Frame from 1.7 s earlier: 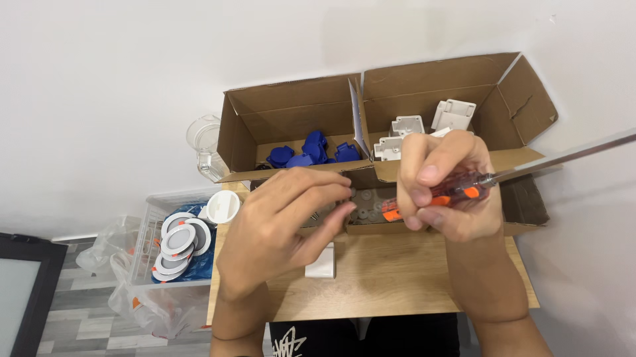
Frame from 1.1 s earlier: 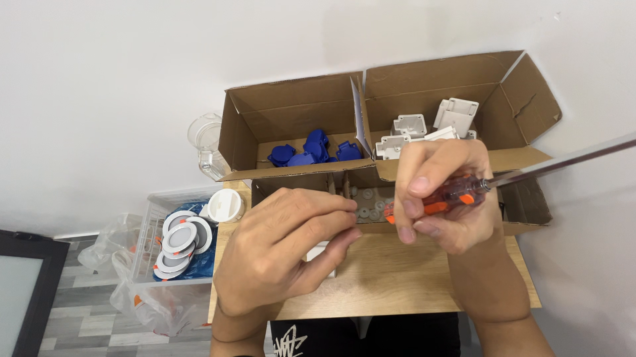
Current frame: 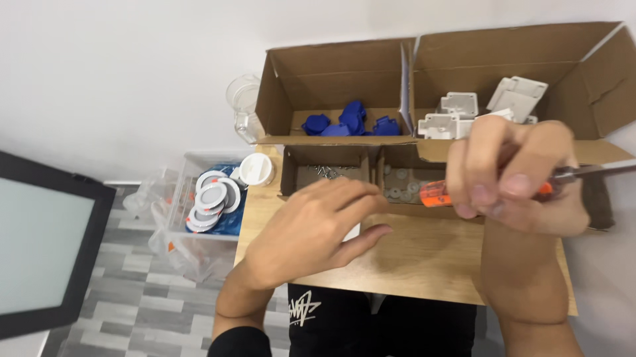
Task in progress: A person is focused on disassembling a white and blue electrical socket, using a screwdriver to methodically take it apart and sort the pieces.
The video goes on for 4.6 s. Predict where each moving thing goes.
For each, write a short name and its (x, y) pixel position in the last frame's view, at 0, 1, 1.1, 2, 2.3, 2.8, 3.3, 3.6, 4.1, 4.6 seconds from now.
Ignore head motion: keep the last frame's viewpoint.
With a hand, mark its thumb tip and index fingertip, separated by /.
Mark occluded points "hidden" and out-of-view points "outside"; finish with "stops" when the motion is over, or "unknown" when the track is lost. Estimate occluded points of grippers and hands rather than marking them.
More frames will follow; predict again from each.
orange-handled screwdriver: (578, 173) outside outside (609, 142) (613, 146) (609, 141) (533, 124) (506, 108) (520, 135) (506, 142)
empty white socket housing: (351, 232) (369, 203) (342, 198) (338, 168) (340, 166) (362, 153) (387, 125) (399, 136) (405, 129) (393, 123)
left hand: (391, 229)/(379, 211) (388, 260)/(361, 165) (363, 261)/(316, 166) (364, 210)/(310, 143) (365, 208)/(312, 143) (355, 173)/(345, 146) (379, 145)/(380, 107) (382, 153)/(391, 131) (378, 183)/(374, 73) (389, 171)/(377, 111)
right hand: (495, 205)/(519, 195) (554, 187)/outside (548, 183)/outside (494, 187)/(558, 130) (500, 181)/(557, 128) (496, 172)/(566, 121) (452, 116)/(426, 72) (447, 117)/(397, 79) (425, 156)/(418, 89) (429, 154)/(419, 62)

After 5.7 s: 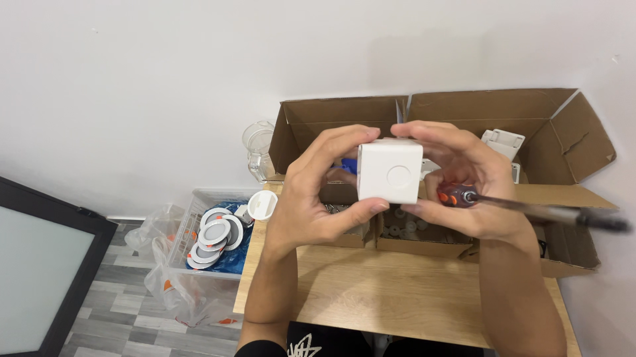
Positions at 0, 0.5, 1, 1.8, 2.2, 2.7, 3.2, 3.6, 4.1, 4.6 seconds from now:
orange-handled screwdriver: (499, 202) (483, 173) (505, 185) (469, 173) (457, 139) (445, 128) (522, 146) (517, 184) (510, 191) (520, 196)
empty white socket housing: (390, 172) (396, 168) (401, 174) (416, 154) (443, 133) (434, 147) (442, 155) (453, 166) stops
left hand: (384, 201)/(372, 138) (373, 186)/(391, 181) (401, 218)/(380, 151) (427, 185)/(406, 137) (419, 174)/(400, 117) (385, 152)/(367, 114) (390, 186)/(382, 165) (404, 229)/(402, 220) (410, 245)/(399, 232) (397, 216)/(395, 217)
right hand: (406, 202)/(415, 135) (423, 176)/(409, 114) (432, 188)/(415, 119) (422, 176)/(429, 122) (446, 154)/(458, 114) (433, 136)/(454, 112) (478, 146)/(473, 187) (472, 185)/(473, 228) (461, 192)/(463, 234) (462, 195)/(462, 234)

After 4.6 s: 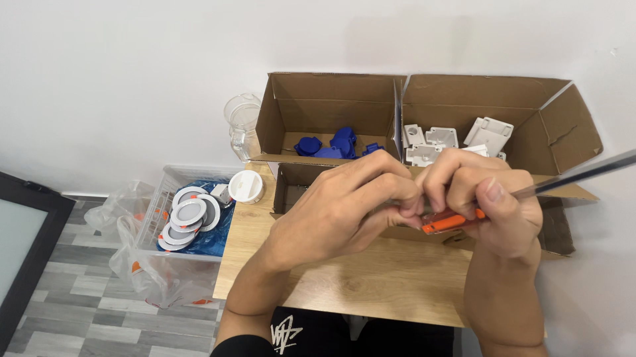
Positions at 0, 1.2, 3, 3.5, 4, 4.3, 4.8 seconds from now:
orange-handled screwdriver: (545, 186) (548, 196) hidden hidden hidden (377, 268) (412, 264)
white and blue socket: hidden hidden (225, 191) (225, 191) (223, 187) (224, 179) (304, 260)
left hand: (414, 204)/(410, 205) (411, 193)/(408, 195) (233, 198)/(222, 187) (238, 201)/(230, 187) (232, 190)/(213, 180) (229, 185)/(217, 170) (308, 280)/(301, 240)

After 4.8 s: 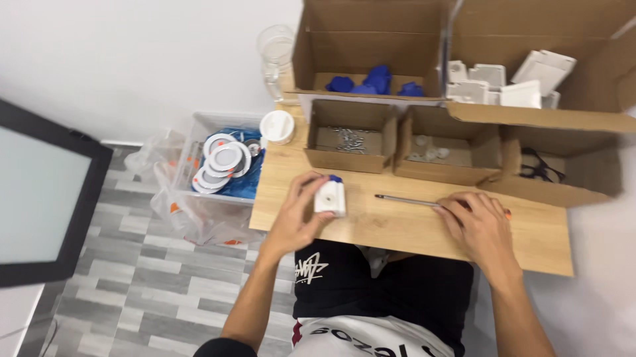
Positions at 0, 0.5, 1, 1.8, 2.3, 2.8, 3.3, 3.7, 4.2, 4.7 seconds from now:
orange-handled screwdriver: (435, 204) (444, 196) stops
white and blue socket: (330, 196) (396, 203) (389, 206) (389, 206) (388, 207) (393, 210) (393, 209) (396, 209) stops
small white rubber grommet: (329, 198) (392, 209) hidden hidden hidden (398, 217) (395, 216) (412, 215) (443, 168) (437, 136)
left hand: (333, 214)/(327, 177) (397, 223)/(396, 186) (394, 225)/(393, 190) (395, 227)/(394, 191) (394, 227)/(395, 191) (395, 229)/(395, 193) (396, 229)/(396, 192) (398, 229)/(398, 191) (396, 229)/(400, 192) (391, 231)/(402, 194)
right hand: (439, 209)/(443, 208) (444, 199)/(448, 196) (387, 214)/(390, 208) (389, 217)/(389, 211) (386, 218)/(388, 208) (388, 220)/(390, 208) (394, 224)/(388, 210) (414, 218)/(406, 207) (442, 169)/(448, 163) (470, 143)/(454, 139)

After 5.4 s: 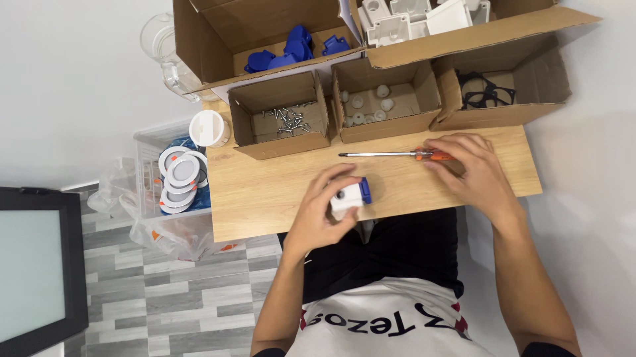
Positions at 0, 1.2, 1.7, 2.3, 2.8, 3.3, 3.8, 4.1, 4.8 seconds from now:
orange-handled screwdriver: (405, 154) (433, 196) (432, 196) (428, 191) (430, 190) (430, 191) (429, 191) (431, 190) (432, 195)
white and blue socket: (351, 194) (337, 186) stops
left hand: (353, 210)/(359, 180) (358, 199)/(344, 173) stops
right hand: (429, 165)/(427, 146) (484, 194)/(490, 190) (476, 193)/(477, 190) (464, 201)/(468, 170) (470, 199)/(478, 180) (472, 185)/(472, 178) (468, 183)/(461, 177) (471, 190)/(474, 175) (471, 201)/(470, 187)

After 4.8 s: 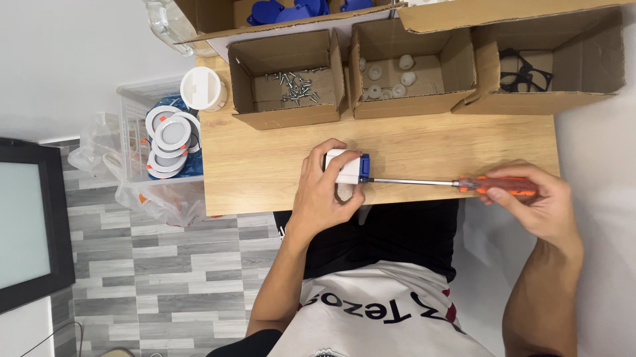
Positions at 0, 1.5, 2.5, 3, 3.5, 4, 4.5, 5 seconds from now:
orange-handled screwdriver: (450, 183) (454, 186) (450, 188) (447, 192) (451, 189) (452, 164) (377, 110) (416, 127)
white and blue socket: (348, 167) (348, 167) (348, 166) (346, 167) (339, 167) (338, 167) (342, 166) (339, 177)
small metal screw: hidden hidden hidden (367, 176) (376, 158) (371, 125) (287, 84) hidden
left hand: (356, 187)/(358, 154) (356, 187)/(358, 153) (357, 189)/(358, 153) (356, 185)/(354, 151) (354, 181)/(339, 144) (357, 183)/(338, 149) (361, 182)/(342, 148) (358, 189)/(344, 172)
right hand: (490, 193)/(492, 177) (498, 197)/(504, 184) (494, 207)/(498, 184) (493, 214)/(495, 200) (491, 213)/(492, 197) (501, 190)/(501, 176) (426, 130)/(432, 114) (477, 147)/(476, 136)

